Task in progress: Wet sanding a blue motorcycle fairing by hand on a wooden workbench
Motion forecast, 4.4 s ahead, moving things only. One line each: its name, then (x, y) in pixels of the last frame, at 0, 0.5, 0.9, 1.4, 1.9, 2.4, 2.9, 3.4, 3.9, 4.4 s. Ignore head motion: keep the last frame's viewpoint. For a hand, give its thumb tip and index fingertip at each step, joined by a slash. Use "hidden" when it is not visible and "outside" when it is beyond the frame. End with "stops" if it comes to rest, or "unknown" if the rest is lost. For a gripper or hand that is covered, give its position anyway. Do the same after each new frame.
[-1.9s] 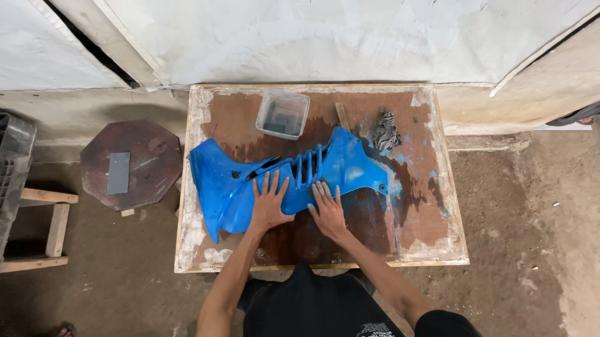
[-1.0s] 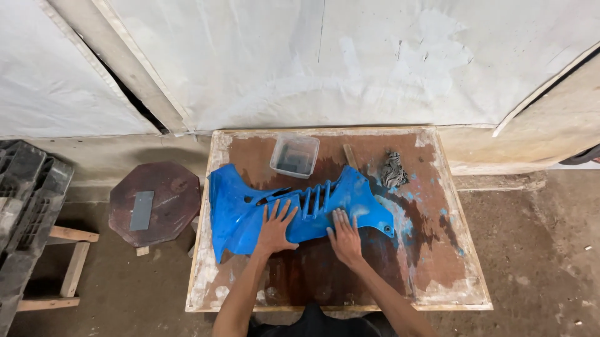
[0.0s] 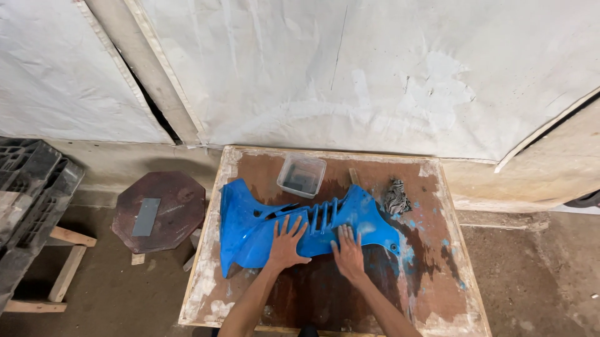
small dark gray sandpaper piece: (343, 231) (340, 232) (332, 237) (351, 227) (323, 245) (341, 233) (354, 231) (320, 247) (350, 229) (336, 239)
right hand: (332, 241)/(340, 225) (332, 246)/(335, 228) (321, 249)/(326, 232) (344, 236)/(346, 221) (315, 258)/(316, 240) (330, 244)/(335, 228) (344, 239)/(349, 224) (310, 261)/(313, 243) (339, 238)/(345, 224) (327, 251)/(328, 234)

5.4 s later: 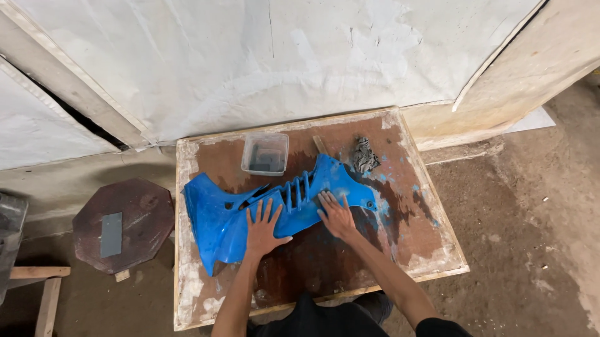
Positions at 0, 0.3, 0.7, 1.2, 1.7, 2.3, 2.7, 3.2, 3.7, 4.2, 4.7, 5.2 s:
small dark gray sandpaper piece: (324, 198) (303, 219) (307, 214) (315, 204) (310, 205) (291, 220) (290, 196) (295, 197) (303, 212) (309, 215) (328, 195) (319, 196)
right hand: (318, 211)/(318, 194) (297, 234)/(296, 216) (304, 228)/(298, 214) (307, 213)/(308, 200) (306, 217)/(303, 203) (282, 240)/(282, 219) (281, 205)/(284, 191) (284, 210)/(289, 195) (296, 234)/(297, 213) (297, 236)/(301, 215) (315, 208)/(321, 192) (305, 210)/(313, 192)

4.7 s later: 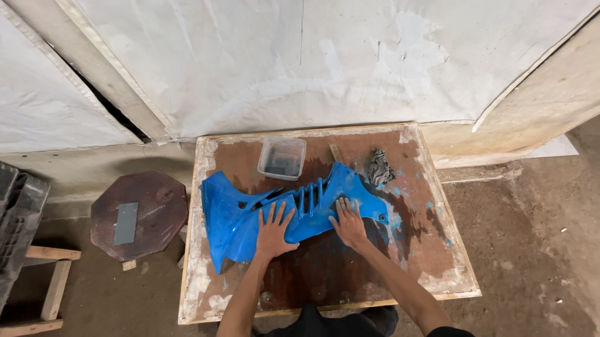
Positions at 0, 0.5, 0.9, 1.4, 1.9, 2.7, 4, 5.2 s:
small dark gray sandpaper piece: (342, 204) (333, 204) (328, 211) (341, 191) (331, 223) (321, 227) (327, 208) (327, 215)
right hand: (328, 216)/(336, 200) (317, 217)/(327, 199) (315, 228)/(323, 208) (326, 200)/(335, 185) (318, 241)/(326, 221) (310, 246)/(314, 224) (314, 223)/(320, 204) (310, 236)/(321, 215)

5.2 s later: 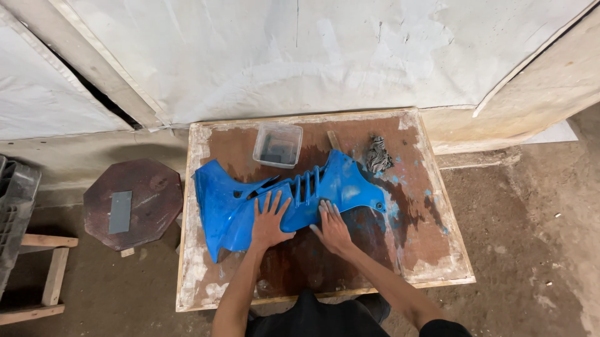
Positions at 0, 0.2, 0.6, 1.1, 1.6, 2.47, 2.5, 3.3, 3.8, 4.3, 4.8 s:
small dark gray sandpaper piece: (325, 205) (336, 188) (327, 214) (334, 179) (331, 197) (331, 186) (332, 183) (335, 194) (323, 201) (336, 191) (316, 212)
right hand: (308, 226)/(319, 205) (321, 200)/(331, 184) (310, 235)/(319, 213) (316, 191)/(328, 176) (317, 211)/(327, 194) (316, 199)/(326, 181) (317, 195)/(328, 178) (322, 210)/(330, 191) (307, 220)/(315, 200) (322, 206)/(330, 188) (307, 229)/(309, 209)

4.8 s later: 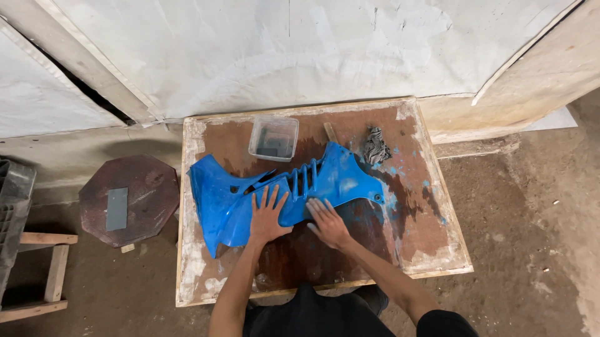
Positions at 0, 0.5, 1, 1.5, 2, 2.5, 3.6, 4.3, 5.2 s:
small dark gray sandpaper piece: (313, 205) (303, 208) (315, 204) (278, 184) (286, 208) (283, 190) (283, 196) (284, 185) (281, 204)
left hand: (291, 226)/(288, 192) (290, 227)/(287, 192) (285, 228)/(267, 194) stops
right hand: (304, 222)/(305, 203) (293, 228)/(295, 206) (310, 222)/(306, 203) (265, 196)/(269, 180) (280, 229)/(279, 209) (272, 207)/(276, 188) (272, 209)/(278, 189) (271, 197)/(279, 181) (272, 221)/(279, 198)

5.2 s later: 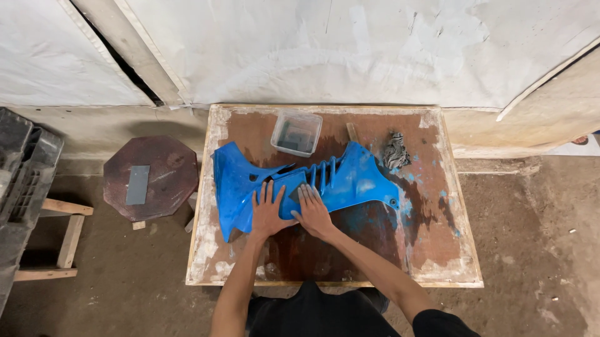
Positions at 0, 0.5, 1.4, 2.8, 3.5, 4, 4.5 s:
small dark gray sandpaper piece: (299, 195) (313, 169) (314, 172) (338, 190) (353, 181) (325, 204) (344, 187)
left hand: (298, 219)/(284, 185) (298, 220)/(283, 184) (299, 219)/(284, 184) (296, 221)/(293, 181) (301, 221)/(293, 180) (309, 214)/(294, 179) (308, 213)/(294, 179)
right hand: (288, 210)/(298, 188) (300, 175)/(311, 165) (301, 180)/(313, 168) (320, 203)/(333, 186) (340, 194)/(348, 179) (314, 222)/(316, 201) (329, 202)/(338, 184)

